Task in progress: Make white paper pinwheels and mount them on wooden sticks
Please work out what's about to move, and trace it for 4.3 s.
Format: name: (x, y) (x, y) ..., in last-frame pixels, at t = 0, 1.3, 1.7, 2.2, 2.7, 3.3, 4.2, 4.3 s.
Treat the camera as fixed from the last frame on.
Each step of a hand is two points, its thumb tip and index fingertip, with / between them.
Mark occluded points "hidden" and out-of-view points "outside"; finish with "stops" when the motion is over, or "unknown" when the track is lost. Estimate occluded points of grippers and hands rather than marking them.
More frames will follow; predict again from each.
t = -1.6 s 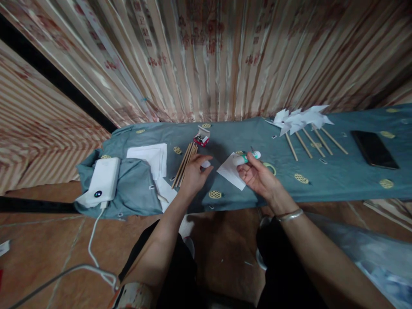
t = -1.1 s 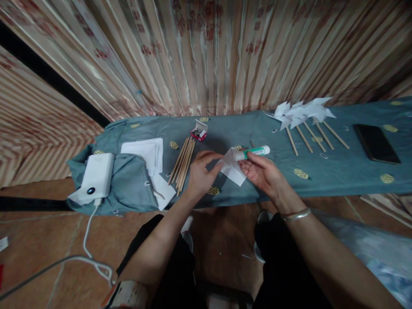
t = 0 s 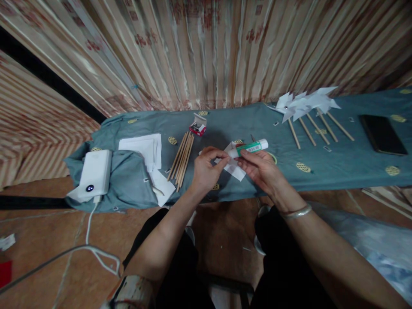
green and white glue stick: (249, 149) (250, 149) (250, 149) (251, 149) (252, 151) (253, 153) (258, 144) (258, 144)
left hand: (229, 158)/(229, 161) (229, 160)/(228, 162) (227, 158)/(227, 163) (225, 160)/(224, 161) (239, 164)/(236, 154) (238, 164)/(236, 155) (242, 175)/(239, 178) (244, 176)/(240, 180)
right hand: (240, 151)/(240, 149) (241, 152)/(241, 152) (242, 151)/(243, 152) (247, 146)/(246, 150) (245, 154)/(244, 151) (248, 148)/(245, 153) (251, 146)/(252, 149) (251, 146)/(251, 149)

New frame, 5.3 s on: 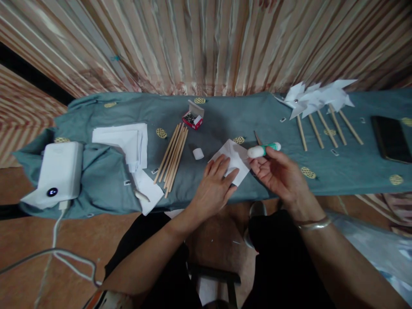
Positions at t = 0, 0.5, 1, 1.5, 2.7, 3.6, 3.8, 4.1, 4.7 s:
green and white glue stick: (264, 150) (255, 147) (250, 148) (244, 148) (240, 148) (238, 152) (240, 152) (242, 151) (244, 148)
right hand: (264, 148)/(266, 149) (244, 154)/(249, 155) (239, 160)/(246, 154) (233, 158)/(240, 152) (232, 158)/(237, 153) (229, 162)/(234, 153) (231, 163)/(235, 154) (233, 163)/(236, 153) (234, 160)/(238, 152)

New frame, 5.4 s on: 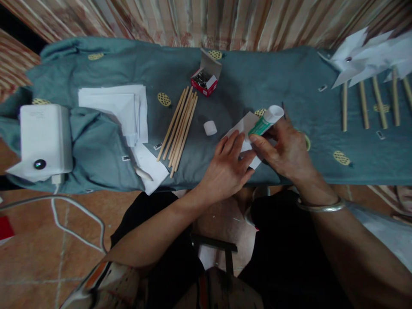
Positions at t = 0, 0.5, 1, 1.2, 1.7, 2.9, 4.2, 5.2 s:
green and white glue stick: (265, 123) (268, 126) (308, 110) (306, 113) (303, 124) (296, 134) (285, 139) (209, 122)
white glue stick cap: (210, 128) (210, 128) (210, 128) (210, 128) (213, 131) (253, 131) (258, 139) (196, 129)
white pinwheel paper square: (247, 140) (247, 140) (253, 140) (255, 141) (258, 146) stops
left hand: (253, 171)/(254, 154) (251, 171)/(259, 156) (251, 172)/(256, 153) (251, 165)/(257, 142) (215, 135)/(220, 121) (255, 129)/(255, 127) (266, 149)/(259, 131) (207, 132)/(206, 118)
right hand: (250, 138)/(255, 127) (253, 142)/(258, 131) (294, 109)/(297, 117) (313, 103)/(303, 115) (318, 116)/(306, 123) (304, 135)/(302, 133) (287, 140)/(284, 136) (274, 154)/(269, 146)

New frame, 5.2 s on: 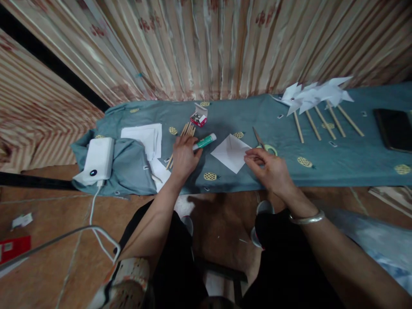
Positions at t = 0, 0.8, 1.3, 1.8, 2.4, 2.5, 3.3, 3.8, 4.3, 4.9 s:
left hand: (201, 149)/(200, 140) (230, 168)/(229, 167) (229, 168)/(229, 167) (235, 173)/(235, 174) (232, 172)/(237, 171) (232, 172)/(236, 171) (231, 169)/(236, 168) (231, 169)/(236, 168) (231, 172)/(235, 169) (218, 162)/(223, 162)
right hand: (245, 159)/(244, 155) (247, 168)/(238, 162) (246, 168)/(237, 161) (241, 171)/(238, 168) (239, 165)/(237, 167) (239, 165)/(237, 167) (244, 167)/(236, 163) (243, 169)/(229, 158) (242, 170)/(231, 162) (249, 159)/(241, 154)

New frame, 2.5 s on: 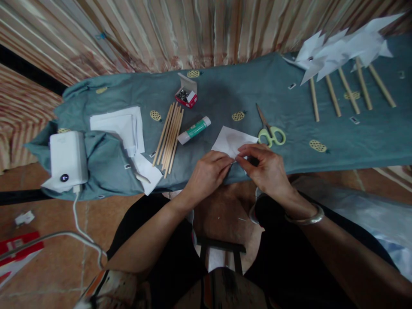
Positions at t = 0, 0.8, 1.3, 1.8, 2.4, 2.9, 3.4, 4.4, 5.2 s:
left hand: (231, 165)/(236, 163) (229, 161)/(235, 160) (229, 162)/(235, 160) (229, 164)/(233, 161) (214, 154)/(219, 153) (232, 166)/(230, 164) (229, 172)/(228, 171) (229, 168)/(234, 166) (228, 167)/(235, 165)
right hand: (239, 156)/(236, 159) (244, 158)/(235, 154) (243, 160)/(226, 149) (242, 161)/(229, 153) (251, 149)/(241, 142) (252, 155)/(239, 150) (244, 168)/(238, 164) (237, 160)/(235, 159) (242, 157)/(232, 154)

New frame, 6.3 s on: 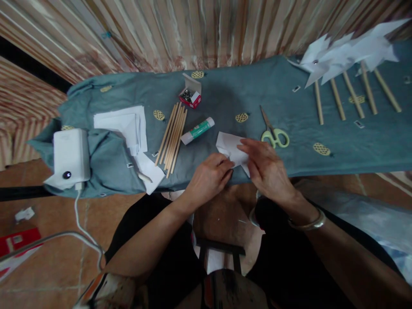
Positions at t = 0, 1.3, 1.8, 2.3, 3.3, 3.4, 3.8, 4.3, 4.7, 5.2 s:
left hand: (230, 171)/(235, 167) (232, 172)/(230, 171) (236, 176)/(242, 168) (236, 173)/(241, 170) (239, 181)/(246, 180) (240, 182)/(245, 181) (240, 180)/(246, 177) (238, 176)/(242, 174) (239, 173)/(244, 174) (240, 176)/(243, 176)
right hand: (249, 160)/(235, 149) (251, 168)/(242, 161) (244, 163)/(243, 166) (244, 163)/(242, 162) (249, 174)/(244, 171) (249, 174)/(244, 171) (246, 166)/(244, 169) (243, 164)/(244, 166) (244, 161)/(244, 166) (248, 171)/(247, 169)

